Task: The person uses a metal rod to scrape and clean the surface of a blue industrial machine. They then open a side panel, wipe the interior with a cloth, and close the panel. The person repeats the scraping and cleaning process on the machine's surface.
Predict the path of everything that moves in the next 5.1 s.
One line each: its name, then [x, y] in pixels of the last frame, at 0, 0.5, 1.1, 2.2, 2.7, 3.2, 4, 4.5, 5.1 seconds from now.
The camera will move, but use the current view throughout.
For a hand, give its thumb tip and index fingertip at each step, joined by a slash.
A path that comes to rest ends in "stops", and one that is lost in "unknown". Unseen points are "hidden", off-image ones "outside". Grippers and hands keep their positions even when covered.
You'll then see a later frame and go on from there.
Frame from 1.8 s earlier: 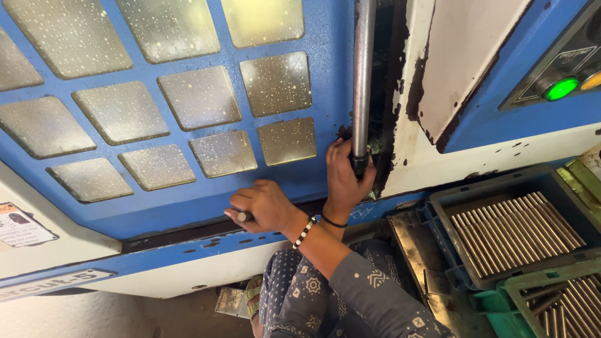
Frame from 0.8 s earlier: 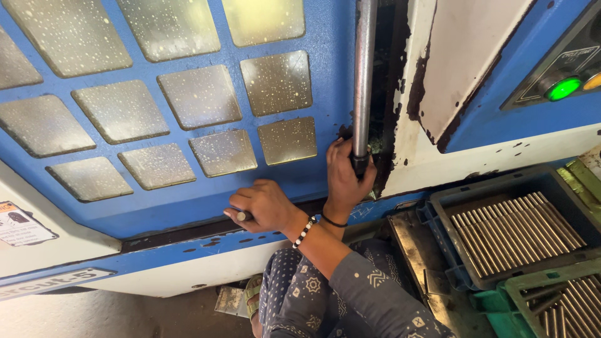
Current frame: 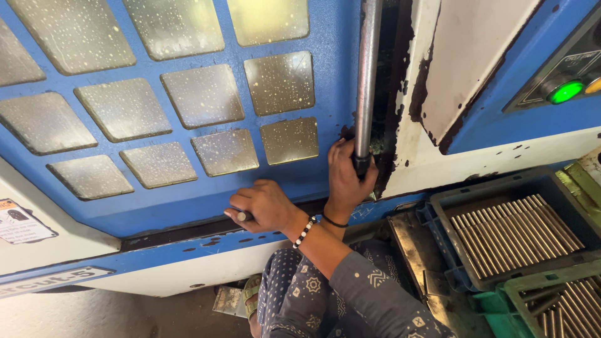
plain steel rod: [243, 216] [243, 216] [243, 215] [243, 217] [242, 218] [254, 202] [281, 189] [284, 184] [275, 190]
right hand: [227, 214]/[241, 209] [226, 214]/[240, 209] [225, 214]/[241, 209] [226, 215]/[240, 211] [225, 217]/[239, 212] [239, 188]/[232, 196] [295, 139]/[263, 173] [295, 138]/[258, 164] [277, 153]/[253, 197]

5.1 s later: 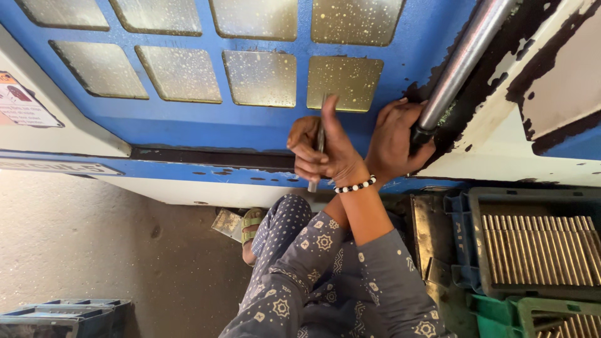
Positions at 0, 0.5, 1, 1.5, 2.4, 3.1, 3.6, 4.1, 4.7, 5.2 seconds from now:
plain steel rod: [319, 144] [296, 148] [293, 160] [284, 168] [275, 181] [270, 172] [243, 157] [259, 143] [240, 154] [329, 95]
right hand: [332, 99]/[292, 146] [280, 148]/[268, 155] [270, 128]/[282, 157] [270, 162]/[268, 162] [272, 188]/[266, 176] [264, 179]/[267, 171] [249, 170]/[263, 163] [257, 156]/[277, 155] [248, 166]/[269, 157] [321, 107]/[315, 119]

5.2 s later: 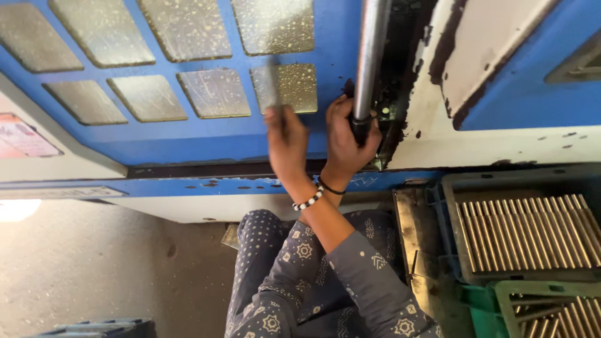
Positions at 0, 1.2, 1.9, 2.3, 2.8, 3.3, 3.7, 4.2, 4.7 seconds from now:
blue sliding machine door with windows and bar handle: [191, 39] [191, 39] [191, 39] [191, 39] [185, 19] [176, 27] [100, 23] [85, 57] [61, 72]
plain steel rod: [276, 99] [241, 114] [248, 118] [389, 200] [388, 214] [399, 232] [373, 211] [300, 148] [232, 90]
left hand: [373, 122]/[358, 104] [380, 132]/[366, 99] [372, 131]/[362, 99] [368, 114]/[363, 102] [384, 110]/[373, 102] [375, 100]/[366, 93] [306, 92]/[301, 93] [175, 79]/[178, 95] [100, 91]/[107, 114]
right hand: [269, 109]/[268, 121] [236, 128]/[241, 133] [245, 130]/[251, 119] [382, 208]/[369, 187] [400, 228]/[403, 215] [407, 243]/[410, 229] [382, 215]/[383, 203] [288, 117]/[291, 134] [209, 51]/[214, 65]

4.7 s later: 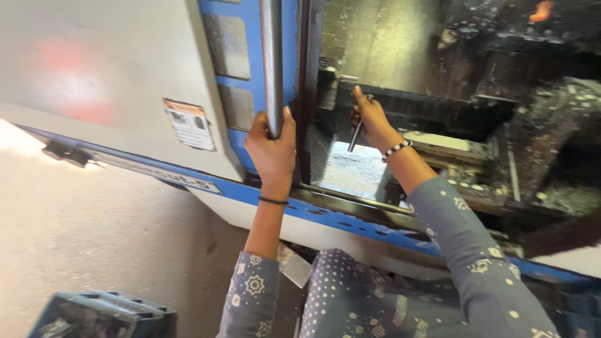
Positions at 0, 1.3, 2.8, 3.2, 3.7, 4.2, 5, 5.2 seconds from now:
blue sliding machine door with windows and bar handle: [249, 75] [253, 110] [256, 101] [257, 92] [257, 125] [319, 154] [524, 245] [548, 266]
plain steel rod: [360, 127] [373, 90] [355, 76] hidden hidden hidden hidden hidden
steel rod with machined tip: [346, 77] [370, 70] [373, 112] [515, 209] outside outside outside outside
left hand: [288, 106]/[281, 128] [280, 104]/[268, 125] [281, 104]/[270, 126] [277, 103]/[273, 114] [263, 113]/[250, 110] [341, 122]/[329, 120] outside/[593, 236] outside/[600, 253]
right hand: [357, 86]/[352, 99] [401, 54]/[386, 75] [362, 93]/[370, 81] [532, 181]/[508, 163] outside outside outside outside

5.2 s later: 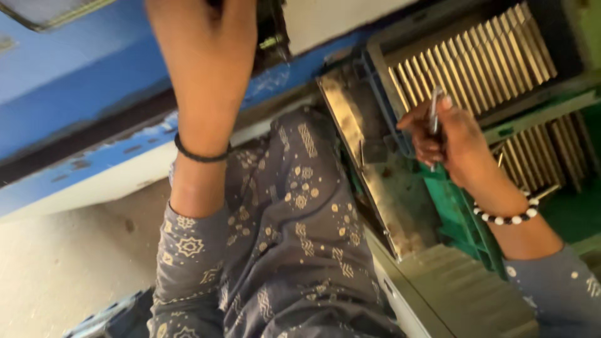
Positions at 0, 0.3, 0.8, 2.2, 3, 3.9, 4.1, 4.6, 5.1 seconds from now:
blue sliding machine door with windows and bar handle: [80, 56] [108, 30] stops
steel rod with machined tip: [434, 124] [454, 107] [414, 113] [400, 121] [394, 125] [394, 149] [396, 148] [394, 151] [390, 152]
small slotted metal gauge plate: [375, 150] [375, 150] [375, 150] [373, 148] [355, 125] [390, 132] [393, 132] [383, 138] [376, 137]
left hand: outside [346, 129]/[332, 96] [369, 163]/[365, 132] [366, 153]/[331, 132] [334, 130]/[340, 122] [368, 129]/[380, 121] [370, 130]/[381, 123] [361, 133]/[372, 127] [355, 130]/[366, 130]
right hand: [448, 99]/[405, 129] [477, 93]/[422, 118] [405, 114]/[397, 106] [391, 129]/[395, 113] [394, 133]/[395, 123] [399, 156]/[399, 156] [400, 154]/[400, 153] [385, 175]/[386, 158] [380, 174]/[387, 160]

